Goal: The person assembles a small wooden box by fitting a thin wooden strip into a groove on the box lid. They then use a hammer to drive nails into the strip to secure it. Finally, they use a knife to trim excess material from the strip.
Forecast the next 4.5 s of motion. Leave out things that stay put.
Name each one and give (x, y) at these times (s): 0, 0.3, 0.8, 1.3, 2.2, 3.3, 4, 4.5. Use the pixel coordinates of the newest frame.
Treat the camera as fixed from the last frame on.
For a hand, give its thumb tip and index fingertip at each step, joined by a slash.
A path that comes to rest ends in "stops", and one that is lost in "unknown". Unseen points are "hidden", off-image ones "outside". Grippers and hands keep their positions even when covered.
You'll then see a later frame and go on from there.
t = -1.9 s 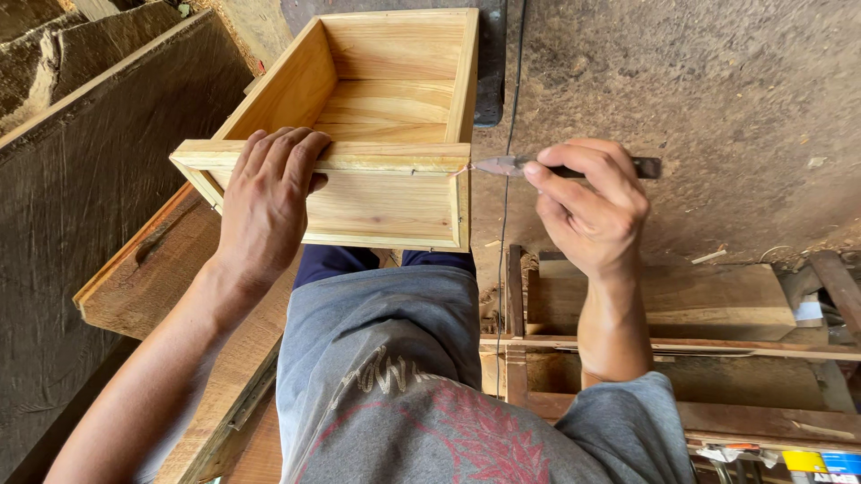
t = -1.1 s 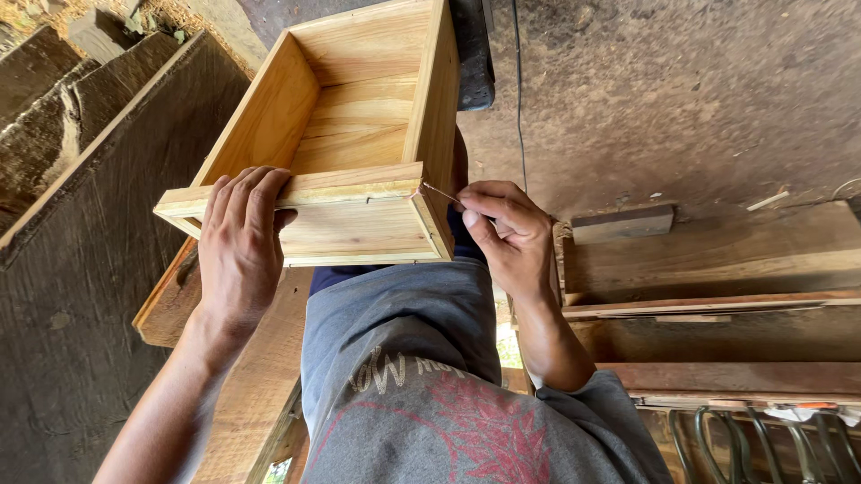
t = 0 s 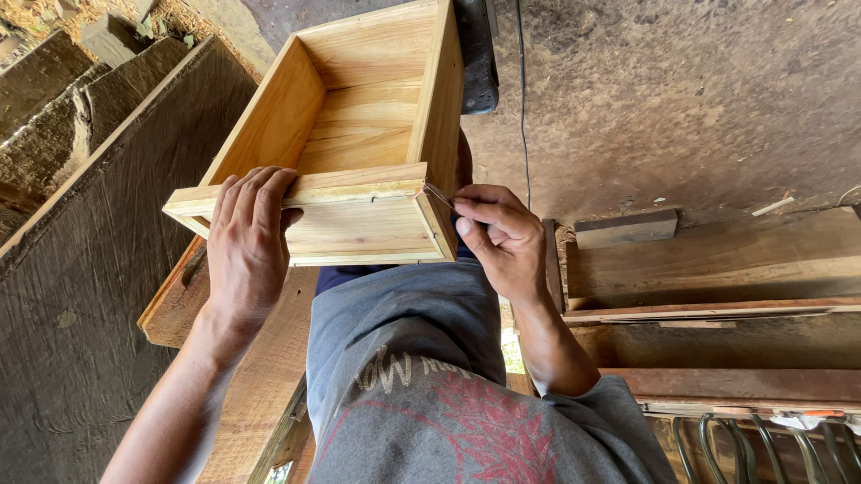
light wooden drawer box: (343, 152) (334, 153) (308, 161) (305, 167) (360, 176) (372, 145) (374, 146) (377, 151)
knife with dark handle: (471, 214) (488, 217) (517, 193) (517, 206) (535, 250) (441, 259) (463, 273) (454, 266)
left hand: (297, 202)/(286, 168) (296, 204)/(286, 169) (292, 206)/(286, 168) (292, 202)/(287, 165) (300, 199)/(288, 169) (280, 177)/(273, 155) (284, 181)/(269, 151) (283, 182)/(276, 156)
right hand: (466, 223)/(464, 211) (477, 218)/(469, 209) (504, 201)/(471, 191) (509, 215)/(479, 204) (534, 250)/(541, 239) (433, 260)/(447, 253) (451, 271)/(464, 271) (445, 268)/(456, 264)

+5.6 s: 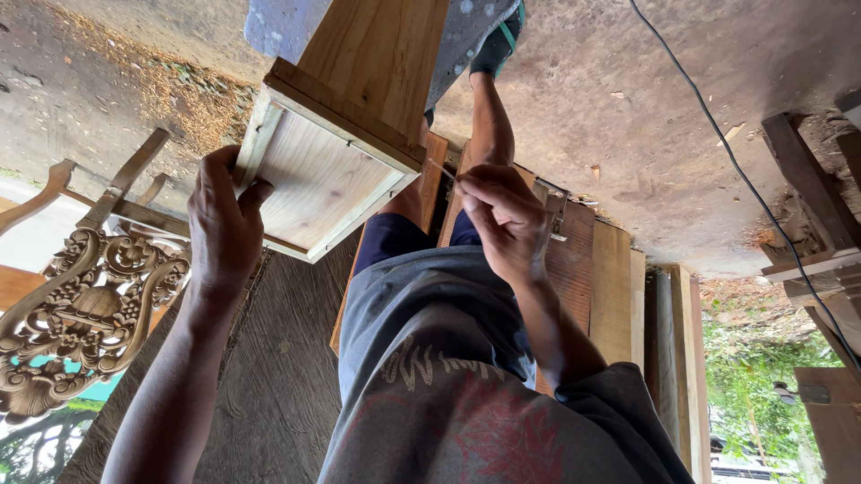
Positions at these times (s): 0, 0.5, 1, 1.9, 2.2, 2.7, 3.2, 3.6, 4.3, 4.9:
light wooden drawer box: (347, 118) (350, 123) (349, 122) (349, 123) (349, 122) (347, 122) (347, 123) (348, 121) (344, 126) (342, 144)
knife with dark handle: (471, 190) (479, 189) (483, 189) (490, 190) (476, 202) (491, 186) (482, 184) (482, 184) (496, 198) (458, 220)
right hand: (468, 198)/(463, 188) (479, 196)/(470, 180) (487, 198)/(474, 184) (490, 198)/(476, 183) (484, 204)/(469, 191) (494, 195)/(482, 181) (483, 193)/(468, 179) (492, 193)/(473, 175) (494, 202)/(491, 195) (459, 220)/(450, 211)

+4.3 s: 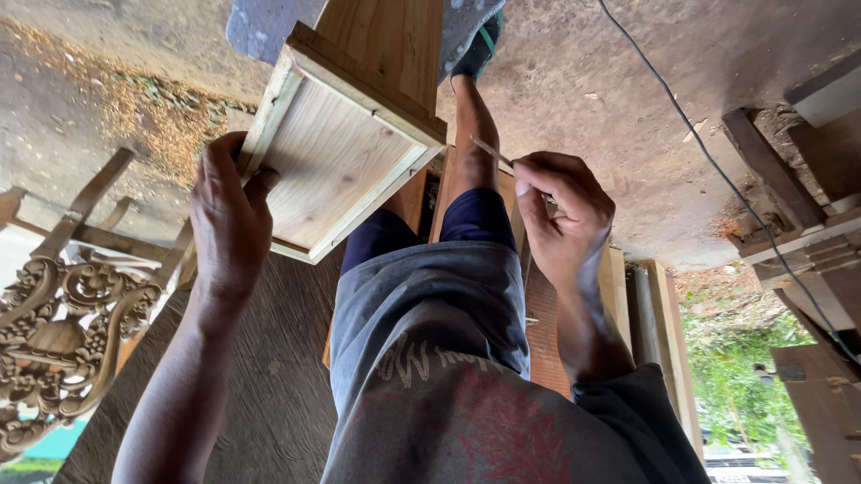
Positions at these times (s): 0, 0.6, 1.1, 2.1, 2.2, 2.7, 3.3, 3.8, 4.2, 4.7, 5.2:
light wooden drawer box: (354, 112) (353, 130) (353, 133) (353, 139) (348, 150) (320, 165) (358, 115) (378, 155) (356, 164) (331, 154) (319, 122)
knife with dark handle: (522, 172) (483, 197) (504, 209) (554, 200) (563, 224) (514, 351) (570, 348) (512, 374) (525, 366) (561, 351) (509, 373)
left hand: (271, 166)/(240, 142) (284, 165)/(245, 134) (285, 154)/(246, 126) (286, 147)/(248, 118) (286, 141)/(248, 113) (229, 147)/(232, 144) (282, 160)/(286, 142) (394, 157)/(369, 139) (398, 132)/(371, 117) (379, 136)/(349, 126) (380, 95)/(350, 83)
right hand: (519, 177)/(517, 168) (483, 199)/(477, 187) (490, 200)/(478, 193) (543, 193)/(535, 180) (562, 225)/(560, 212) (522, 322)/(517, 334) (576, 340)/(582, 326) (524, 369)/(524, 358) (530, 356)/(527, 349) (571, 344)/(572, 332) (519, 369)/(524, 358)

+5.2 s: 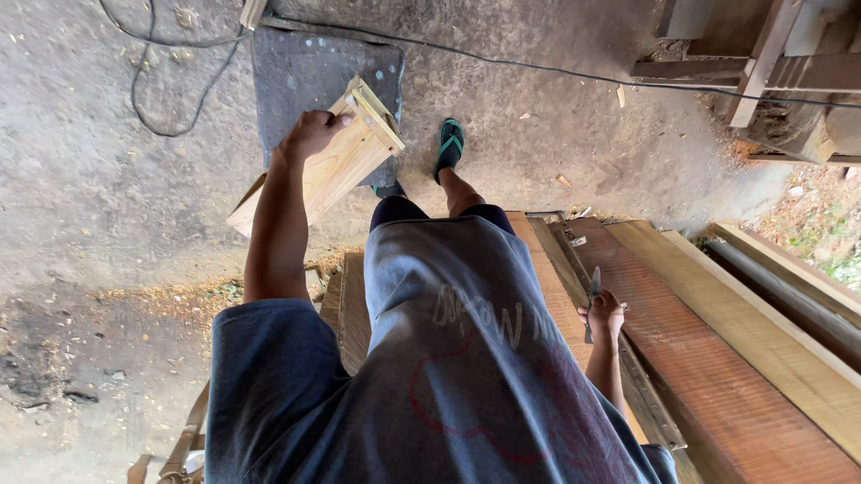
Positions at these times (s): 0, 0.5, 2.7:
knife with dark handle: (592, 304) (612, 284) outside
left hand: (351, 117)/(334, 131) (354, 129)/(343, 128) outside
right hand: (597, 291)/(595, 282) (604, 272)/(606, 265) outside

